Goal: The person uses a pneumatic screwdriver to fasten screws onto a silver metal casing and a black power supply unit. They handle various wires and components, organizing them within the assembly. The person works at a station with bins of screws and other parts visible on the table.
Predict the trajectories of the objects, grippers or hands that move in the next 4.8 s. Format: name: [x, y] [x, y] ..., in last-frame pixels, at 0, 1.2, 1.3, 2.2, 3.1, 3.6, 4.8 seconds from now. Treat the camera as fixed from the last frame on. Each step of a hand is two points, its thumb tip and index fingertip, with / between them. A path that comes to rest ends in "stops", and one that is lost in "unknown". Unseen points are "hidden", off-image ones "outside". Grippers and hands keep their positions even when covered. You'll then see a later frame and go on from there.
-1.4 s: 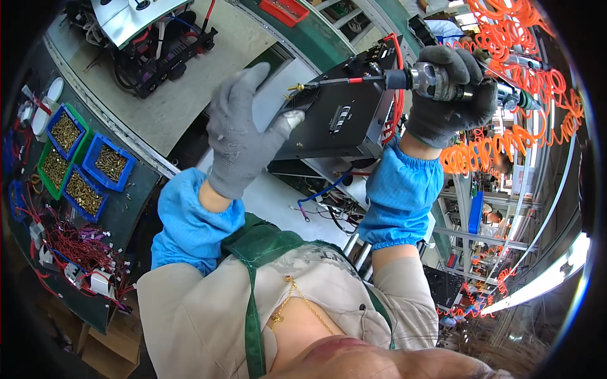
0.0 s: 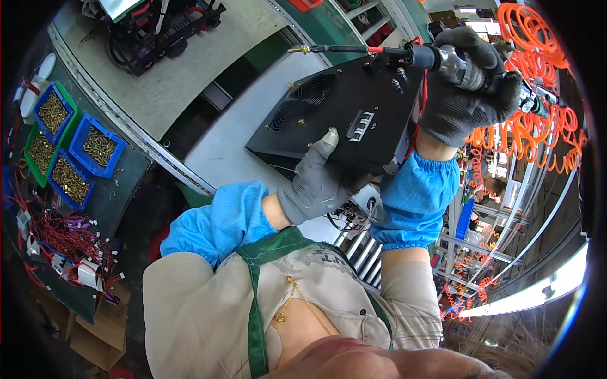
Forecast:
pneumatic screwdriver: [460, 69] [435, 61] [440, 60] [515, 128] [342, 0] [326, 12] [321, 27]
black and silver power supply unit: [341, 118] [338, 118] [338, 119] [341, 115] [346, 117] [346, 123] [338, 132]
brass screw: [298, 49] [291, 93] [295, 87] [390, 130] [366, 92] [368, 96] [377, 115]
left hand: [328, 128]/[365, 134] [346, 143]/[376, 134] stops
right hand: [519, 91]/[508, 63] [504, 55]/[481, 20] [511, 63]/[487, 22] [564, 122]/[548, 96] outside outside [260, 1]/[271, 15]

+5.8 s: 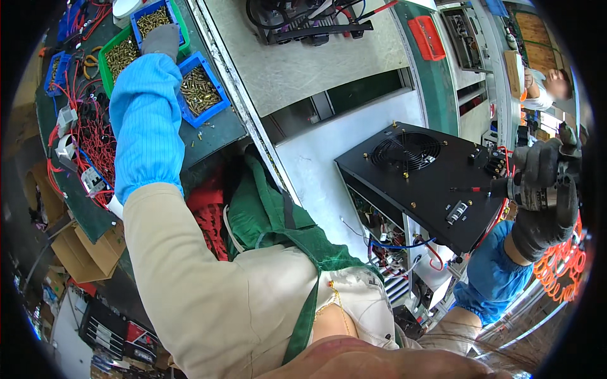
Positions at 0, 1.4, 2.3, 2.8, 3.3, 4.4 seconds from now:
pneumatic screwdriver: [533, 192] [534, 234] [521, 249] [538, 223] [530, 203] [476, 153]
brass screw: hidden hidden [424, 189] [467, 177] [435, 155] [468, 202]
left hand: [170, 33]/[169, 36] [398, 156]/[405, 140] [418, 200]/[430, 176] [420, 231]/[420, 223] [435, 201]/[453, 212] [433, 199]/[447, 206]

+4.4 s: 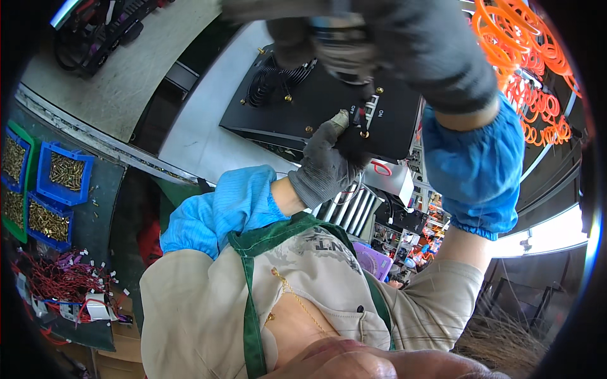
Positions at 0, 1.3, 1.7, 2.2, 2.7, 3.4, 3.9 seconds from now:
pneumatic screwdriver: [342, 45] [412, 61] [447, 284] [280, 248] hidden hidden hidden
black and silver power supply unit: [318, 106] [337, 101] [353, 157] [311, 118] [325, 125] [341, 167] [336, 162]
brass screw: [364, 134] [406, 166] hidden hidden hidden hidden hidden
left hand: [339, 125]/[362, 125] [332, 130]/[361, 144] [269, 140]/[275, 103] [246, 100]/[250, 73] [273, 119]/[246, 96] [254, 109]/[246, 102] [283, 107]/[277, 91]
right hand: [287, 1]/outside [384, 123]/[381, 96] [429, 298]/[442, 288] [283, 243]/[284, 243] [282, 236]/[278, 231] [372, 210]/[374, 201] [332, 224]/[329, 216]

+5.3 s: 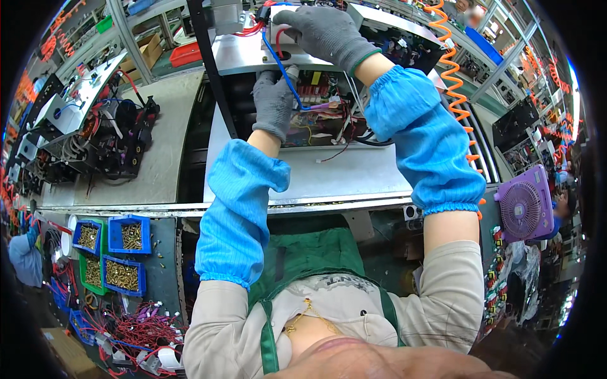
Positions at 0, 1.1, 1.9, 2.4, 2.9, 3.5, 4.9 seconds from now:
blue wire with ring terminal: [283, 71] [281, 92] [274, 32] [272, 34] [284, 32] [271, 84] [273, 44]
thick red wire: [279, 40] hidden [292, 43] stops
left hand: [296, 70]/[292, 69] [285, 109]/[289, 100] [286, 74]/[292, 74] [290, 72]/[291, 73] [290, 78]/[282, 84] [274, 100]/[268, 101] [285, 99]/[281, 96]
right hand: [288, 33]/[284, 25] [297, 89]/[283, 82] [292, 37]/[293, 33] [303, 62]/[290, 55] [304, 50]/[292, 45] [273, 53]/[264, 43] [287, 44]/[283, 37]

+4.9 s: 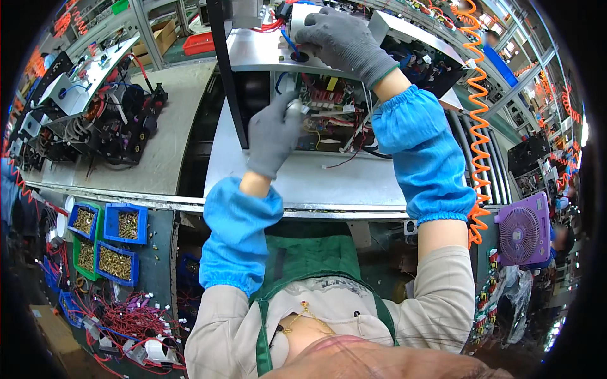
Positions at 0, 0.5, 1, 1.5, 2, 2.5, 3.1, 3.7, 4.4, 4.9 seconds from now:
pneumatic screwdriver: hidden hidden [415, 236] [407, 234] [298, 241] [323, 223] [329, 241] [329, 243] [337, 240] [334, 239]
blue wire with ring terminal: [290, 44] [285, 45] [279, 86] stops
left hand: [297, 102]/[293, 98] [286, 95]/[277, 96] [313, 117]/[295, 105] [351, 232]/[361, 202] [257, 223]/[257, 208] [98, 237]/[92, 236] [95, 246]/[95, 248] [95, 250]/[93, 249] [191, 171]/[189, 160] [246, 156]/[248, 155]
right hand: [304, 44]/[301, 36] [329, 106]/[317, 88] [419, 247]/[426, 235] [430, 242]/[428, 226] [306, 255]/[296, 238] [321, 230]/[326, 212] [332, 234]/[331, 217] [331, 243]/[331, 223] [333, 254]/[338, 220] [335, 261]/[335, 217]

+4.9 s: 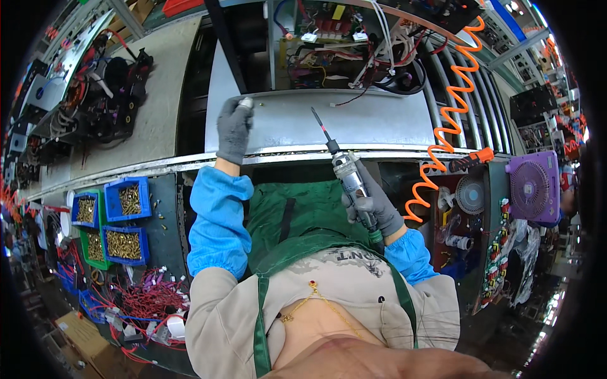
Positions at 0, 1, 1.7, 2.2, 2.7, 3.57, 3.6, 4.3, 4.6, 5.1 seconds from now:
pneumatic screwdriver: [351, 180] [334, 172] [344, 164] [347, 128] [341, 126] [336, 105] [336, 105] [341, 98] [341, 94] [337, 93]
black and silver power supply unit: [327, 36] [327, 36] [327, 36] [327, 36] [327, 36] [346, 23] [344, 23] [349, 27] [358, 28] [362, 30]
brass screw: [258, 103] [278, 100] [297, 78] hidden hidden hidden hidden hidden hidden hidden
left hand: [246, 100]/[248, 99] [277, 91]/[281, 103] [281, 73]/[289, 69] [331, 56]/[323, 26] [347, 67]/[327, 33] [287, 27]/[282, 17] [289, 26]/[285, 17] [282, 25]/[277, 29] [286, 31]/[281, 36] [288, 31]/[283, 36]
right hand: [355, 204]/[350, 157] [340, 200]/[334, 148] [349, 190]/[345, 134] [344, 151]/[352, 101] [332, 142]/[348, 95] [333, 127]/[344, 81] [334, 127]/[343, 81] [365, 110]/[331, 93] [356, 103]/[340, 76] [348, 102]/[345, 65]

